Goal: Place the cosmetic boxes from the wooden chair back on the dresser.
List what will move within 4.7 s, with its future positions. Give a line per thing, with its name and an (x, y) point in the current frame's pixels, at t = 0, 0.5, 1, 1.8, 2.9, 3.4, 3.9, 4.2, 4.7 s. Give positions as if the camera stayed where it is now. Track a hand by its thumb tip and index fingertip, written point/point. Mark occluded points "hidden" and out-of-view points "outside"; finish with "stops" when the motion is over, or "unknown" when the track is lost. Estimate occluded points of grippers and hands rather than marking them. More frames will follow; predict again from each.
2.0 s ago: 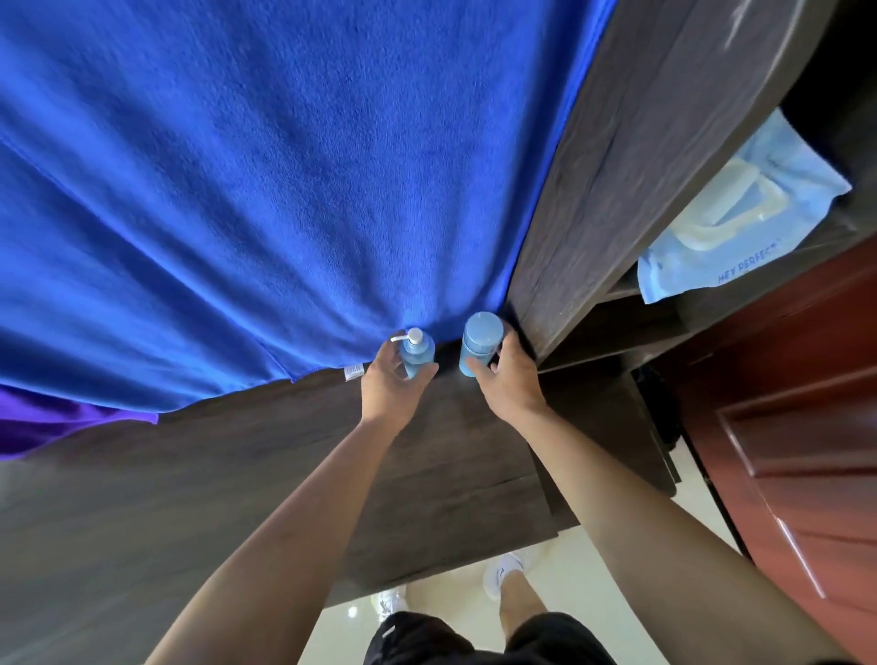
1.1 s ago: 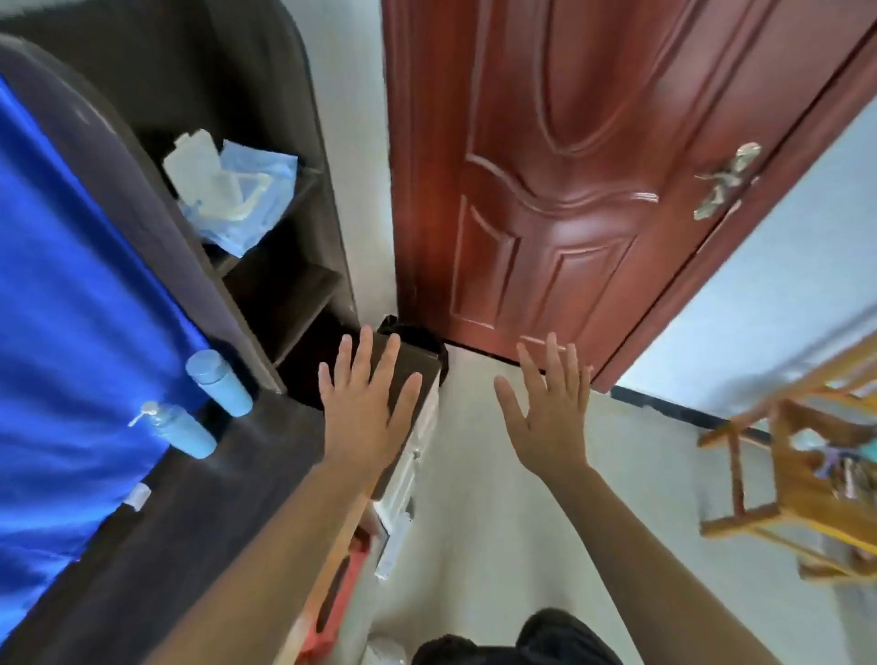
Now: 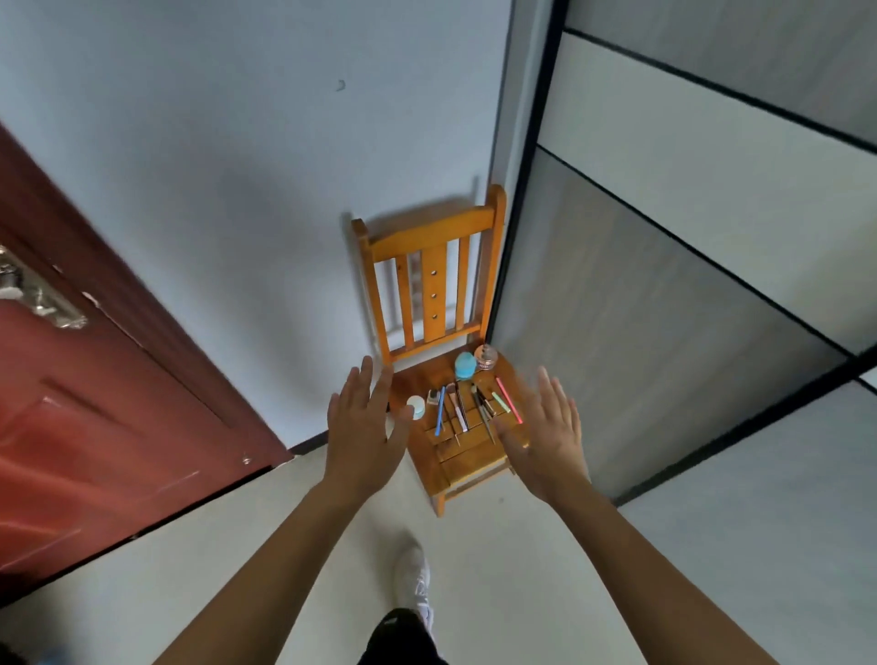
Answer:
teal cosmetic jar: (466, 365) (466, 365) (466, 365) (445, 372) (71, 548) hidden hidden hidden hidden
rose-gold lidded jar: (485, 357) (485, 357) (485, 357) (485, 358) (192, 377) hidden hidden hidden hidden
left hand: (413, 401)/(388, 360) (462, 320)/(444, 300) (474, 365)/(452, 350) (459, 377)/(436, 363) (144, 497)/outside unknown
right hand: (497, 415)/(519, 373) (519, 317)/(529, 305) (488, 358)/(495, 340) (477, 370)/(487, 350) (205, 437)/(139, 360) unknown

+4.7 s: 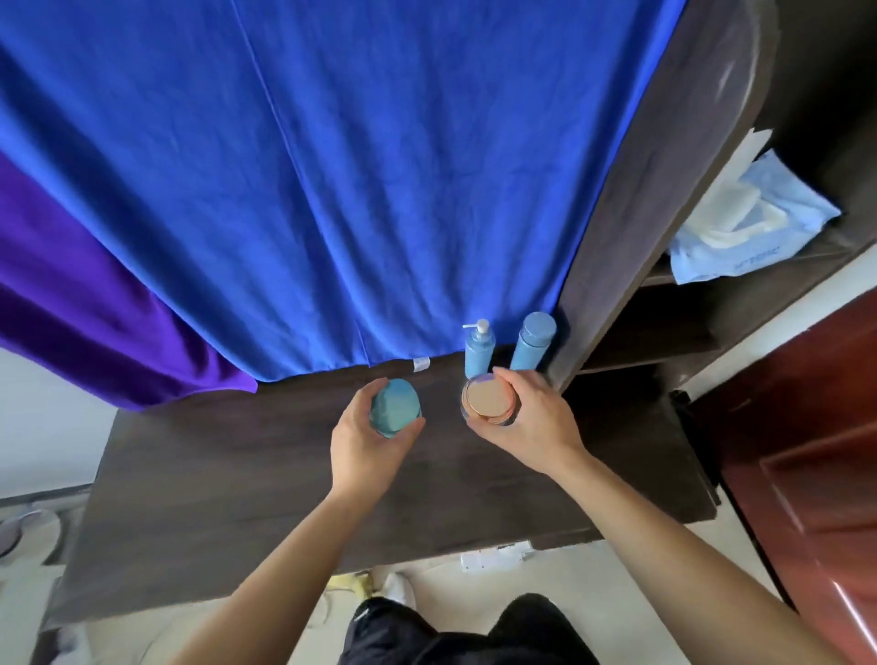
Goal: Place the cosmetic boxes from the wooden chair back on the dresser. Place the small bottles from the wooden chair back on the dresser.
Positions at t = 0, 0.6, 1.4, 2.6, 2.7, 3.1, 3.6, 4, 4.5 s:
teal cosmetic jar: (395, 407) (389, 383) stops
rose-gold lidded jar: (489, 399) (434, 381) stops
left hand: (423, 419)/(387, 382) (400, 398)/(386, 365) outside/(772, 623) unknown
right hand: (468, 421)/(492, 377) (419, 392)/(452, 367) outside unknown

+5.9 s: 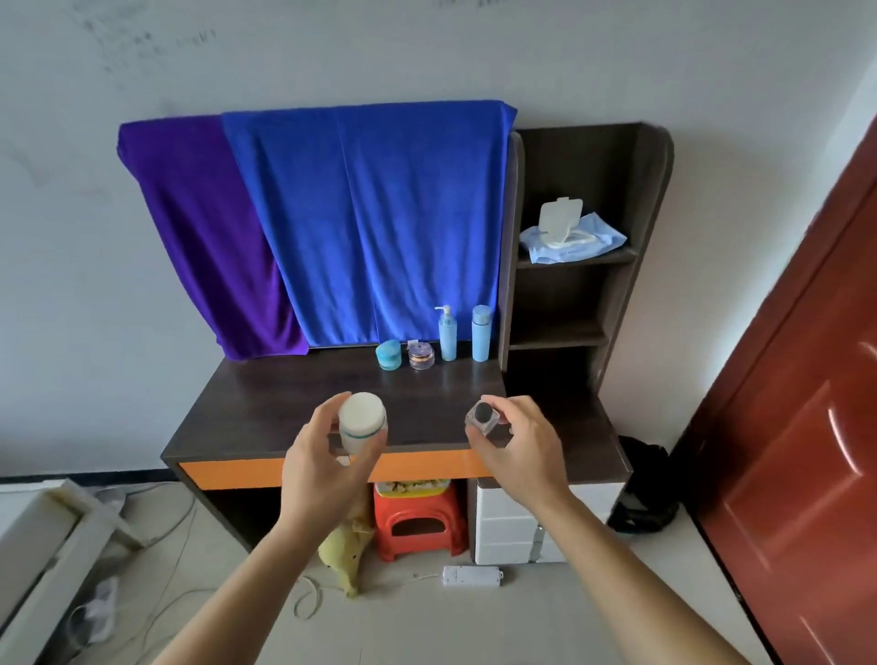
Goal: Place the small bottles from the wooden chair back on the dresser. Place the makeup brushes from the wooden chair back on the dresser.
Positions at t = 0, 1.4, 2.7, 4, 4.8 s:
small white jar: (362, 420) (321, 349) (330, 359) stops
small square glass bottle with black cap: (482, 417) (354, 353) (356, 361) stops
left hand: (385, 433)/(355, 397) (327, 356)/(321, 343) (360, 335)/(366, 315) unknown
right hand: (470, 427)/(479, 403) (348, 358)/(355, 349) (402, 360)/(420, 344) unknown

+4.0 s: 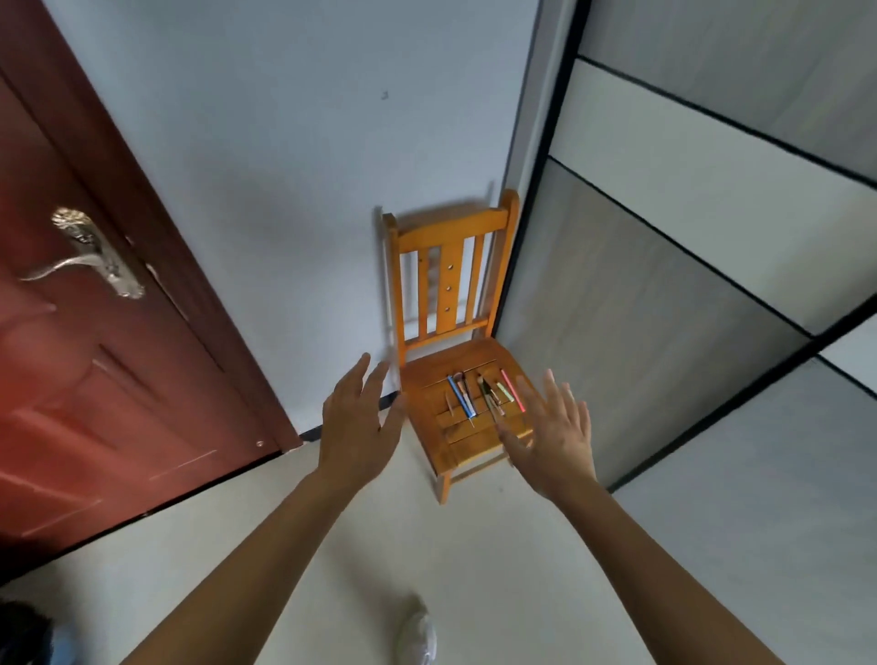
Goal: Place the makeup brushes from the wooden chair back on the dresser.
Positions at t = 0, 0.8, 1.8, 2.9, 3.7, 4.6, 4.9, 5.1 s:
blush brush and blue pencil bunch: (465, 396) (465, 396) (463, 388) (464, 389) (423, 270) hidden hidden hidden
pink pencil and mint tube bunch: (513, 391) (513, 391) (502, 387) (508, 401) (476, 275) hidden hidden hidden
left hand: (403, 392)/(385, 357) (478, 293)/(461, 287) (472, 396)/(458, 394) (462, 393)/(455, 397) (425, 282)/(421, 283) unknown
right hand: (500, 419)/(522, 375) (533, 303)/(537, 284) (497, 392)/(500, 385) (499, 393)/(504, 393) (463, 269)/(460, 272) unknown

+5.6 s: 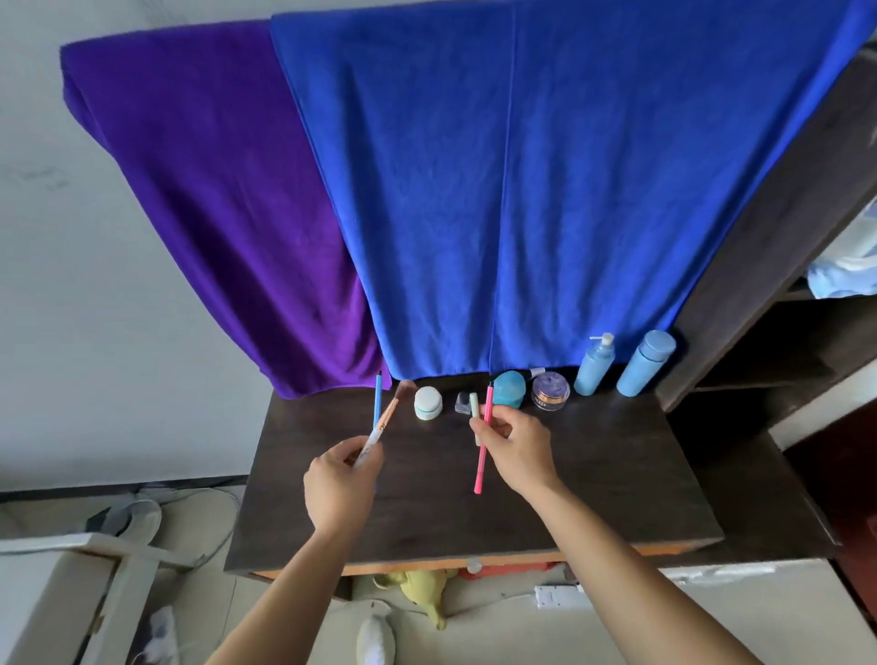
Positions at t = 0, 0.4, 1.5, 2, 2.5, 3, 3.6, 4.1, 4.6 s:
pink pencil and mint tube bunch: (484, 437) (453, 445) (439, 446) stops
left hand: (373, 442)/(382, 440) (367, 441)/(371, 440) (395, 408)/(386, 382) (667, 534)/(688, 468) unknown
right hand: (474, 422)/(476, 429) (446, 428)/(445, 433) (491, 416)/(520, 404) outside unknown

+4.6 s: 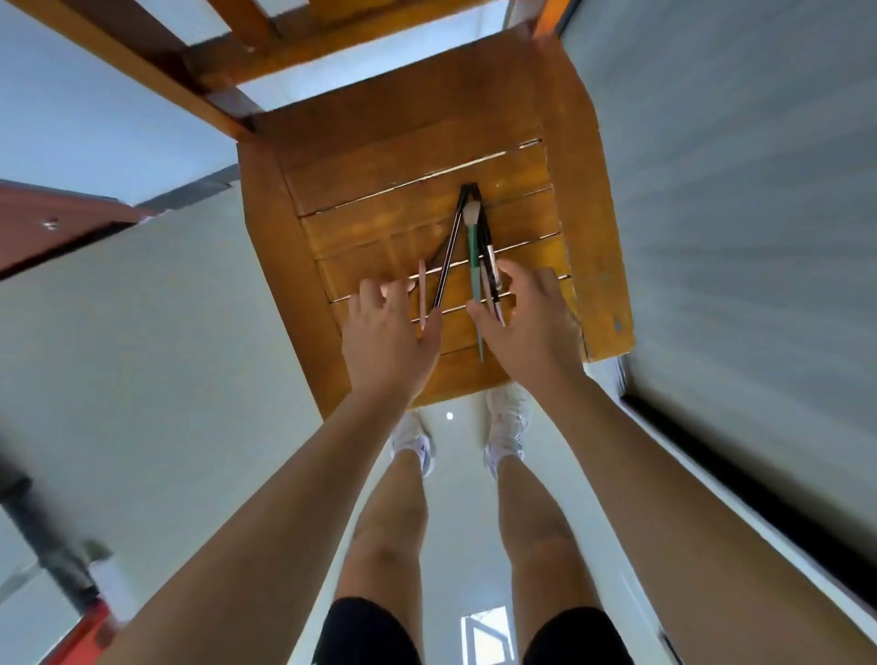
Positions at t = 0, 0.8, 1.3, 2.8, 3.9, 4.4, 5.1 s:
thin black brush and pink stick bunch: (449, 250) (421, 234) (410, 226) hidden outside outside outside
black-and-silver brush and beige pencil bunch: (491, 258) (480, 251) (489, 242) hidden outside outside outside
left hand: (439, 302)/(406, 285) (399, 286)/(393, 277) (386, 286)/(379, 275) unknown
right hand: (467, 295)/(501, 259) (474, 277)/(496, 261) (482, 269)/(494, 296) unknown

